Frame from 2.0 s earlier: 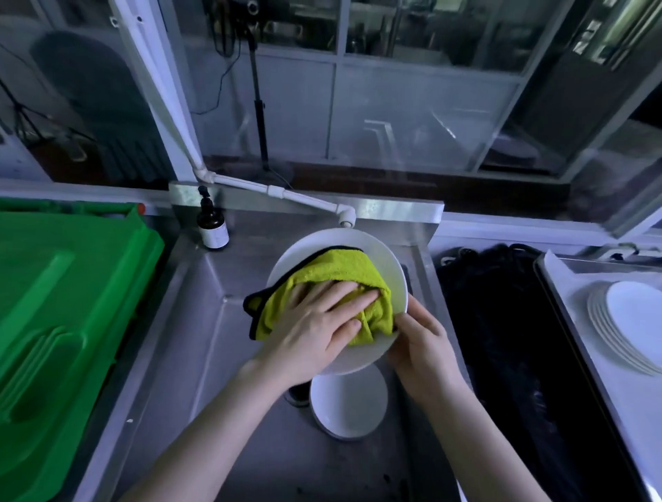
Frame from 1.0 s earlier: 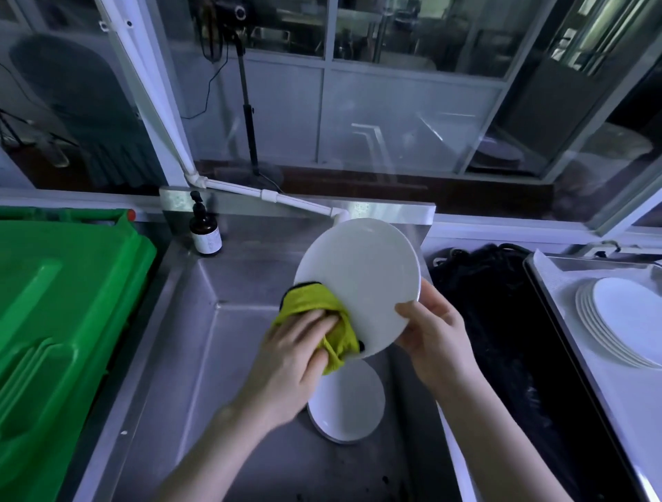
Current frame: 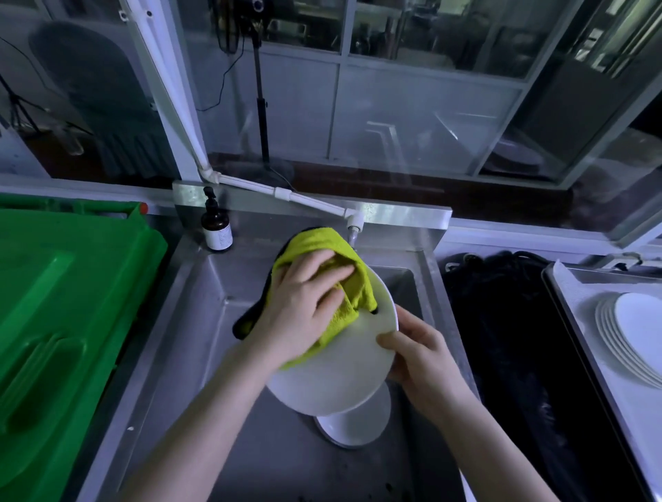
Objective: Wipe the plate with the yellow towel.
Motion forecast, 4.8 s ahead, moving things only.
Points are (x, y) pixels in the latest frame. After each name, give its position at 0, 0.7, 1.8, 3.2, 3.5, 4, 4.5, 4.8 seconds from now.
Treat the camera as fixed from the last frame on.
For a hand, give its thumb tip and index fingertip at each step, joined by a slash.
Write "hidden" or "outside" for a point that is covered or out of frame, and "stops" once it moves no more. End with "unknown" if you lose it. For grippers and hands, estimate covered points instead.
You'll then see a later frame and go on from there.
yellow towel with black trim: (316, 288) (293, 346) (289, 343) (297, 354) (305, 363) (314, 349) (298, 339) (307, 351)
round white plate: (331, 336) (355, 343) (348, 358) (354, 374) (364, 337) (359, 311) (363, 331) (368, 329)
left hand: (342, 291)/(349, 270) (322, 301)/(308, 289) (336, 312)/(323, 291) (348, 311)/(341, 299) (313, 303)/(307, 305) (304, 280)/(303, 281) (319, 277)/(312, 275) (313, 287)/(308, 286)
right hand: (379, 346)/(359, 309) (393, 308)/(373, 296) (368, 311)/(350, 314) (356, 306)/(355, 317) (396, 279)/(388, 285) (412, 266)/(402, 276) (377, 270)/(382, 270) (390, 263)/(406, 290)

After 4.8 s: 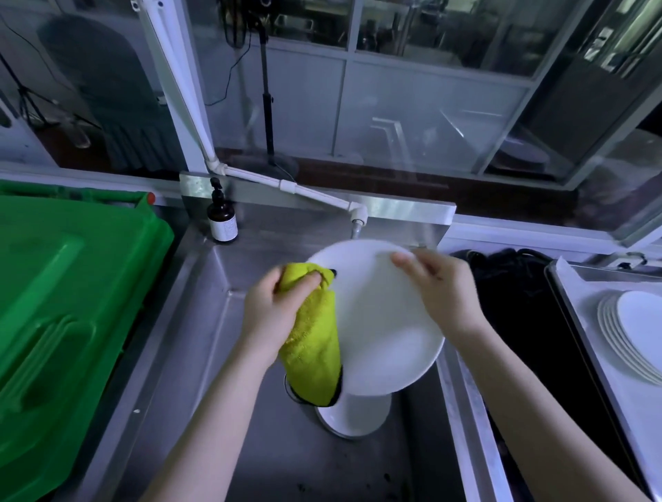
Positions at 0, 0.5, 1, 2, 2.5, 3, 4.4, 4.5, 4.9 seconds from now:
yellow towel with black trim: (310, 336) (310, 338) (303, 342) (308, 330) (308, 338) (312, 330) (309, 333) (324, 326) (280, 335)
round white plate: (370, 317) (369, 345) (361, 357) (364, 298) (371, 326) (363, 299) (348, 287) (338, 274) (309, 284)
left hand: (318, 274)/(312, 273) (349, 290)/(339, 283) (347, 299)/(338, 288) (305, 265)/(302, 264) (324, 275)/(317, 270) (309, 265)/(308, 266) (291, 262)/(291, 268) (285, 278)/(285, 291) (263, 272)/(260, 283)
right hand: (394, 252)/(408, 279) (370, 277)/(402, 300) (354, 286)/(390, 309) (414, 246)/(430, 286) (397, 262)/(421, 295) (410, 248)/(430, 293) (394, 237)/(396, 273) (397, 251)/(380, 281) (343, 344)/(333, 306)

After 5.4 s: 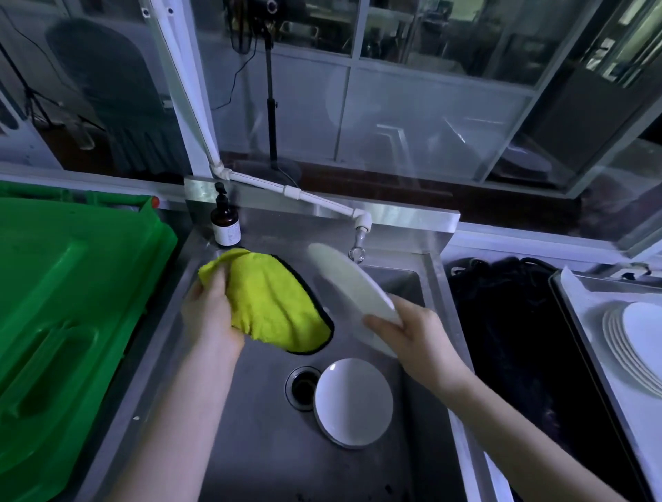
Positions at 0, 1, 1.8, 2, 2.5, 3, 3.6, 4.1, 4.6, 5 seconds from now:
yellow towel with black trim: (269, 300) (328, 258) (332, 268) (324, 296) (344, 318) (349, 318) (362, 317) (344, 285) (319, 291) (346, 332)
round white plate: (355, 298) (358, 316) (370, 318) (385, 315) (396, 273) (387, 278) (365, 301) (355, 319) (348, 322) (365, 308)
left hand: (228, 261)/(234, 259) (325, 270)/(334, 247) (321, 274)/(334, 257) (318, 300)/(330, 283) (340, 326)/(347, 305) (379, 341)/(391, 320) (372, 325)/(379, 306) (341, 282)/(348, 267) (355, 299)/(357, 274) (358, 354)/(363, 324)
right hand: (367, 317)/(359, 314) (362, 320)/(382, 337) (399, 317)/(387, 310) (417, 313)/(407, 307) (429, 275)/(421, 264) (414, 278)/(408, 269) (392, 301)/(383, 295) (380, 311)/(368, 306) (376, 313)/(362, 306) (388, 306)/(378, 302)

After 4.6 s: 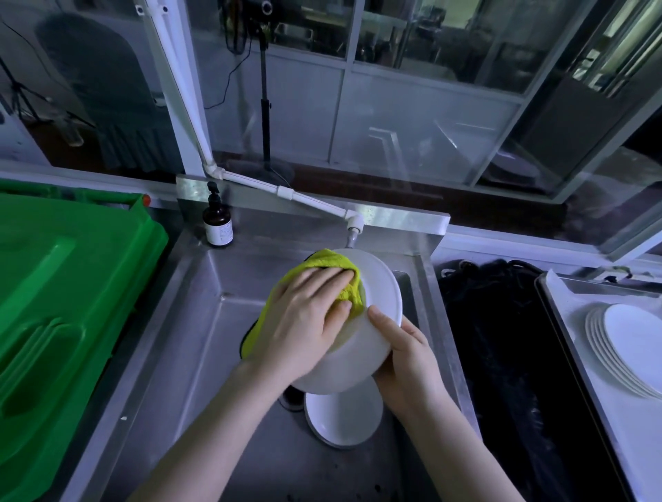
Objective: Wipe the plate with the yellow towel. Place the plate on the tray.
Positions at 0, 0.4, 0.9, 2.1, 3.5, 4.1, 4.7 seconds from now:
yellow towel with black trim: (310, 290) (337, 331) (346, 329) (475, 419) (595, 387) (588, 389) (569, 403)
round white plate: (339, 321) (356, 307) (371, 318) (552, 367) (660, 359) (641, 354) (629, 339)
left hand: (346, 298)/(348, 274) (348, 352)/(354, 323) (375, 370)/(380, 330) (528, 345)/(500, 349) (632, 360)/(624, 329) (619, 357)/(606, 315) (574, 357)/(580, 349)
right hand: (366, 312)/(353, 305) (378, 305)/(368, 302) (405, 315)/(388, 310) (592, 417)/(558, 385) outside outside outside

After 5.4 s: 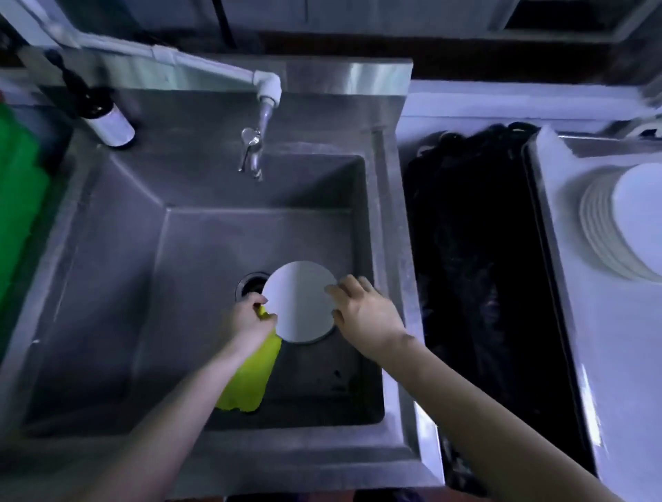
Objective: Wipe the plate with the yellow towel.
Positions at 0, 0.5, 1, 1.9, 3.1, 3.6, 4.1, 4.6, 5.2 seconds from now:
yellow towel with black trim: (251, 371) (256, 357) (256, 350) (151, 330) (75, 280) (38, 223) (70, 190) outside (17, 150)
round white plate: (301, 301) (301, 302) (303, 305) (244, 260) (172, 207) (147, 154) (126, 92) (129, 130) (136, 130)
left hand: (272, 318)/(266, 304) (271, 322)/(262, 298) (273, 317)/(267, 301) (154, 300)/(164, 301) (110, 259)/(139, 263) (131, 254)/(163, 191) (103, 244)/(137, 191) (48, 146)/(54, 70) (80, 123)/(70, 39)
right hand: (337, 306)/(330, 285) (329, 311)/(335, 286) (322, 307)/(340, 296) (263, 264)/(239, 237) (226, 251)/(203, 190) (179, 214)/(159, 172) (161, 142)/(125, 65) (149, 159)/(108, 88) (147, 155)/(107, 79)

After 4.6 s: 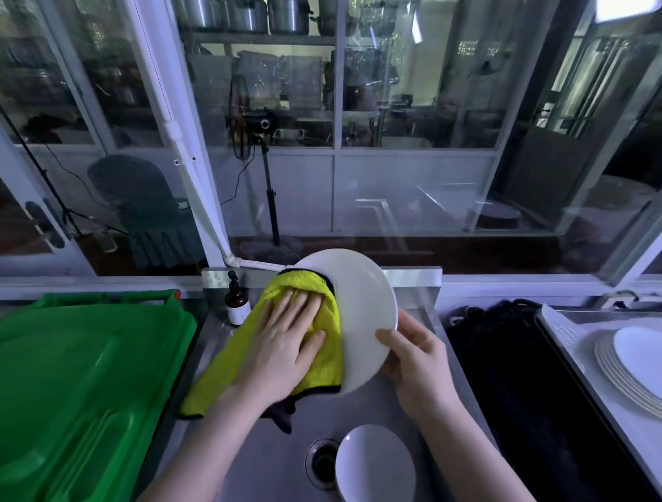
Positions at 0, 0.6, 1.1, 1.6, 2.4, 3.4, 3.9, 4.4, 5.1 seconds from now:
yellow towel with black trim: (277, 347) (293, 333) (289, 334) (337, 356) (316, 328) (320, 379) (303, 384) (338, 413) (323, 392)
round white plate: (337, 321) (346, 322) (337, 342) (348, 318) (346, 336) (355, 411) (360, 395) (364, 359) (365, 344)
left hand: (322, 331)/(316, 296) (335, 320)/(326, 284) (361, 329)/(362, 292) (366, 362)/(364, 324) (361, 318)/(344, 278) (366, 349)/(353, 340) (338, 333)/(328, 332) (308, 340)/(312, 352) (309, 318)/(309, 325)
right hand: (374, 336)/(367, 308) (385, 335)/(377, 306) (375, 347)/(362, 323) (384, 339)/(377, 309) (386, 349)/(373, 314) (376, 352)/(368, 359) (385, 336)/(368, 332) (416, 346)/(406, 339) (418, 289)/(432, 327)

